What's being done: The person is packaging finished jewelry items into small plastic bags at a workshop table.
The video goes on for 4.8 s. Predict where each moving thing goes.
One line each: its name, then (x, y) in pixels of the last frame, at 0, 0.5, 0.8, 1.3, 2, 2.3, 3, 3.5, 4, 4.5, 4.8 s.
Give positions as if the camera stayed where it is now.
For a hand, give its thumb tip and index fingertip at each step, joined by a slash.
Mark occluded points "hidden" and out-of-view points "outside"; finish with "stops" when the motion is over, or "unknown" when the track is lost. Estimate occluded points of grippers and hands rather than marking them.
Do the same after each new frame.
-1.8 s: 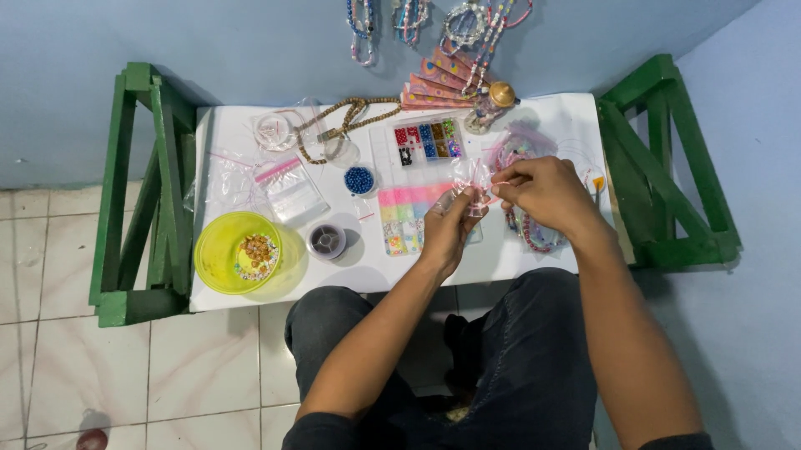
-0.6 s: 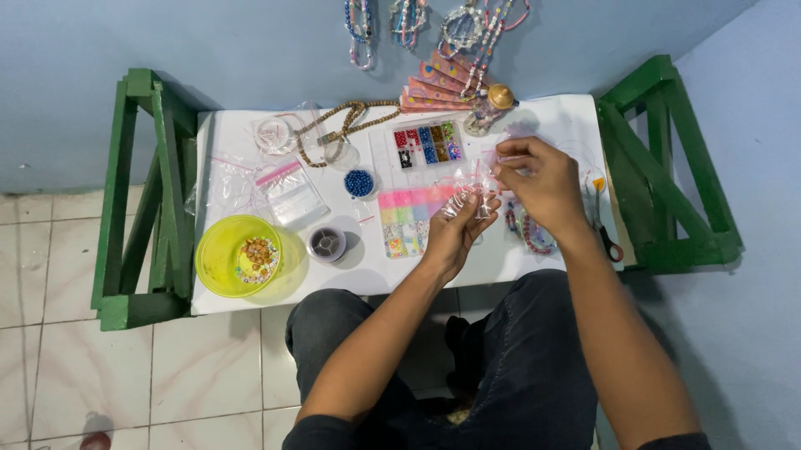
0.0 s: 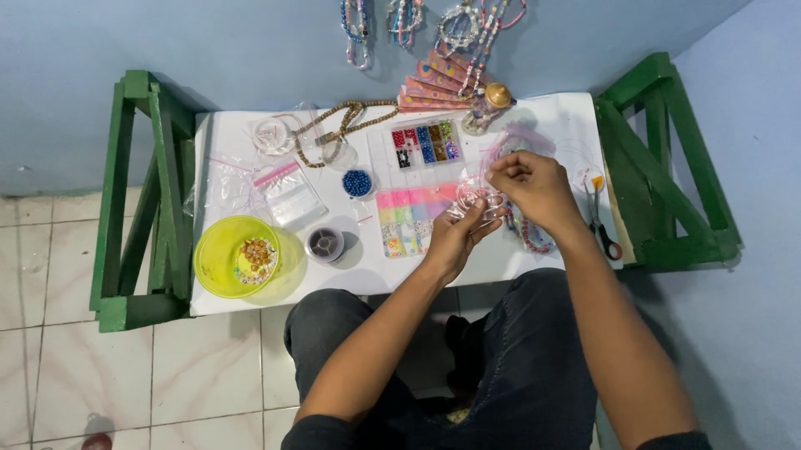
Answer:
small clear zip bag: (474, 193) (485, 185) (503, 194) (484, 182) (494, 185) (507, 185) (506, 167) (515, 159) (510, 184) (502, 206) (511, 205)
pink beaded bracelet: (477, 202) (461, 196) (497, 208) (468, 200) (487, 203) (502, 206) (505, 189) (507, 184) (498, 203) (497, 229) (502, 222)
left hand: (483, 198)/(491, 198) (440, 177)/(439, 168) (492, 206)/(482, 182) (475, 193)/(453, 176) (477, 212)/(459, 173) (487, 204)/(470, 170) (505, 160)/(505, 150) (511, 151)/(511, 153) (482, 175)/(488, 169) (497, 201)/(498, 190) (504, 201)/(507, 192)
right hand: (495, 178)/(494, 167) (516, 169)/(512, 161) (519, 168)/(522, 158) (505, 190)/(514, 157) (528, 167)/(535, 158) (521, 168)/(523, 164) (514, 154)/(517, 138) (528, 143)/(526, 135) (541, 175)/(538, 161) (517, 189)/(518, 181) (528, 188)/(526, 186)

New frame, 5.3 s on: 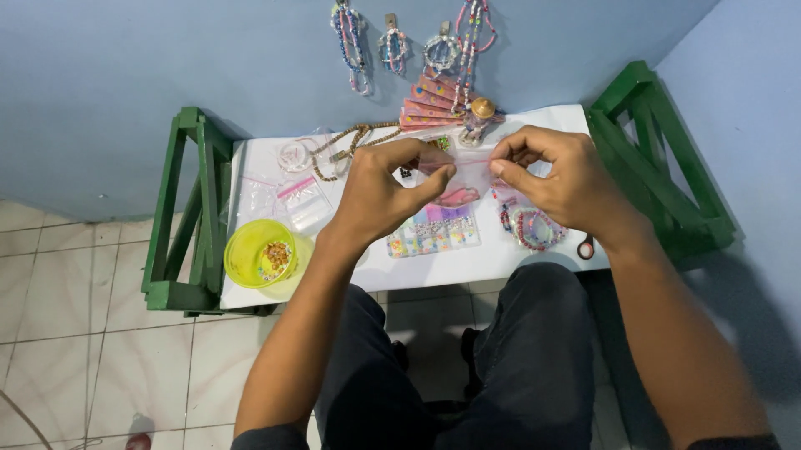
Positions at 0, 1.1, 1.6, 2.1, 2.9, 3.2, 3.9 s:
small clear zip bag: (466, 176) (470, 182) (462, 184) (458, 195) (464, 224) (465, 200) (534, 213)
pink beaded bracelet: (457, 196) (464, 198) (460, 197) (459, 203) (467, 237) (462, 205) (529, 215)
left hand: (453, 171)/(452, 166) (467, 176)/(466, 168) (467, 178)/(465, 173) (424, 191)/(426, 186) (449, 202)/(447, 201) (442, 193)/(438, 190) (440, 199)/(423, 164)
right hand: (496, 162)/(493, 159) (486, 169)/(485, 170) (485, 173)/(486, 171) (491, 182)/(494, 183) (465, 204)/(468, 206) (497, 190)/(499, 189) (529, 205)/(525, 205)

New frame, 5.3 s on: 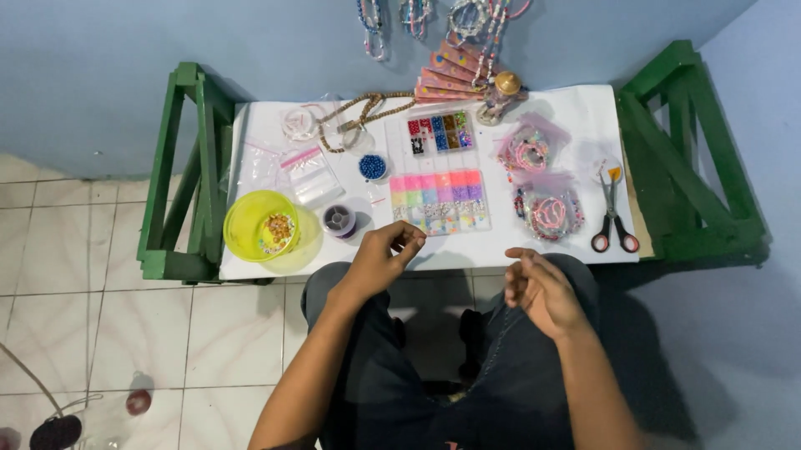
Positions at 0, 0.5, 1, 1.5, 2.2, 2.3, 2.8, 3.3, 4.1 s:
small clear zip bag: hidden hidden hidden hidden (339, 114) (378, 142) (451, 183) (443, 185) (453, 199)
stack of small zip bags: (310, 176) (310, 176) (327, 170) (315, 181) stops
left hand: (423, 240)/(422, 238) (328, 167)/(329, 156) (324, 179)/(320, 174) (285, 155)/(287, 148) (323, 102)/(343, 105) (367, 133)/(390, 135) (423, 149)/(421, 149) (404, 153)/(390, 149) (455, 178)/(455, 184)
right hand: (524, 260)/(508, 254) (525, 197)/(509, 199) (519, 200)/(504, 201) (503, 212)/(493, 209) (471, 196)/(480, 154) (436, 201)/(459, 136) (483, 178)/(484, 175) (489, 172)/(489, 174) (461, 187)/(465, 186)

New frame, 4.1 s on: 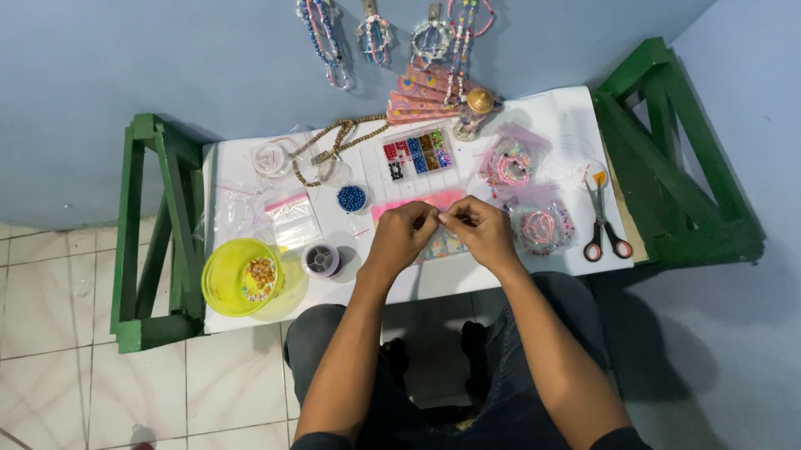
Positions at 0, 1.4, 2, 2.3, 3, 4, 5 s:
small clear zip bag: (437, 234) (460, 231) (441, 231) (456, 223) (457, 220) (466, 219) (453, 214)
left hand: (436, 213)/(437, 218) (454, 230)/(434, 226) (438, 208)/(447, 192) (449, 208)/(449, 193) (461, 221)/(458, 215) (467, 233)/(460, 232) (440, 204)/(431, 187)
right hand: (444, 219)/(448, 218) (481, 200)/(482, 194) (454, 216)/(457, 227) (463, 209)/(472, 209) (458, 204)/(469, 211) (470, 203)/(483, 206) (457, 207)/(473, 198)

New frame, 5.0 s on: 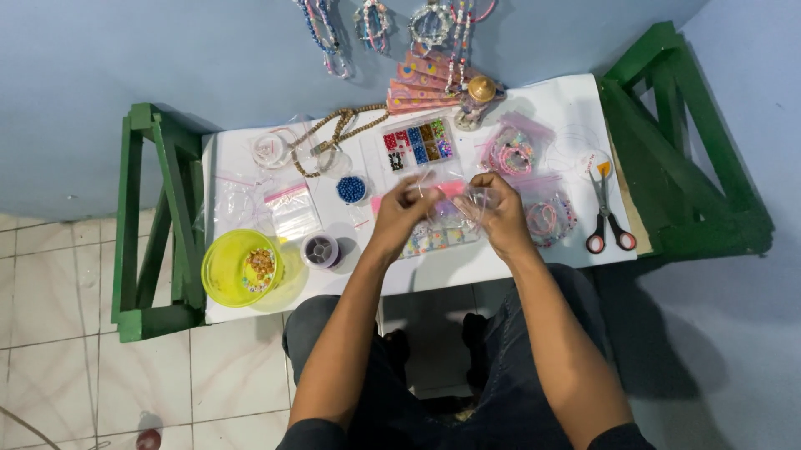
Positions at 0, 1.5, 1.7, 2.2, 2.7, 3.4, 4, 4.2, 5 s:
small clear zip bag: (451, 204) (451, 197) (449, 202) (431, 195) (436, 175) (429, 178) (419, 188) (395, 181) (367, 168)
left hand: (438, 194)/(429, 177) (428, 194)/(420, 182) (419, 181)/(412, 174) (394, 176)/(389, 185) (408, 180)/(407, 174) (411, 184)/(407, 179) (406, 177)/(428, 161) (372, 167)/(391, 158) (352, 156)/(372, 152)
right hand: (456, 197)/(471, 187) (483, 176)/(485, 176) (470, 187)/(466, 190) (476, 190)/(475, 188) (472, 187)/(481, 170) (450, 209)/(451, 209) (438, 214)/(432, 218) (426, 237)/(417, 217) (380, 24)/(390, 14)

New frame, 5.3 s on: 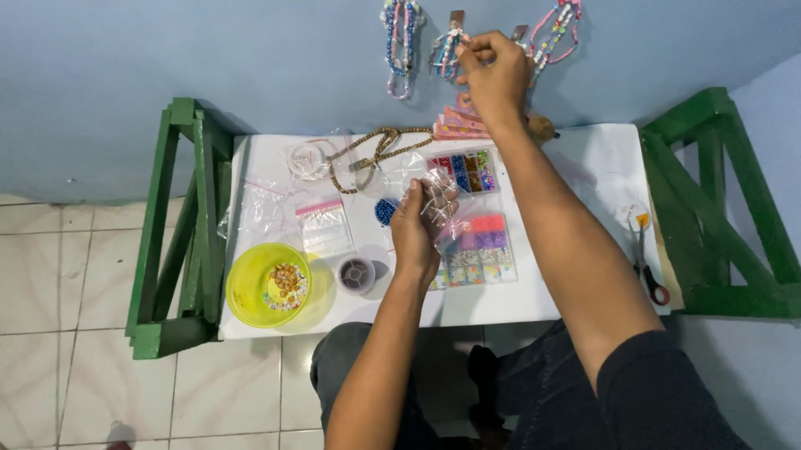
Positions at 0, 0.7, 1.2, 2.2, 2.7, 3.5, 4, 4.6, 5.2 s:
small clear zip bag: (423, 193) (433, 195) (436, 193) (435, 191) (433, 193) (453, 210) (465, 218) (476, 221) (478, 219)
pink and white beaded bracelet: (456, 51) (463, 55) (451, 56) (461, 53) (495, 125) (515, 283) (496, 241) (493, 228) (494, 227)
left hand: (417, 181)/(432, 185) (422, 182)/(437, 188) (421, 183)/(438, 190) (422, 182)/(438, 190) (416, 179)/(433, 188) (437, 191)/(462, 199) (449, 200)/(473, 200) (475, 209)/(480, 213) (476, 209)/(480, 212)
right hand: (459, 46)/(465, 52) (461, 50)/(457, 23) (463, 35)/(465, 33) (467, 47)/(469, 47) (491, 124)/(499, 120) (509, 263)/(504, 253) (489, 237)/(492, 229) (499, 243)/(498, 214) (516, 236)/(519, 215)

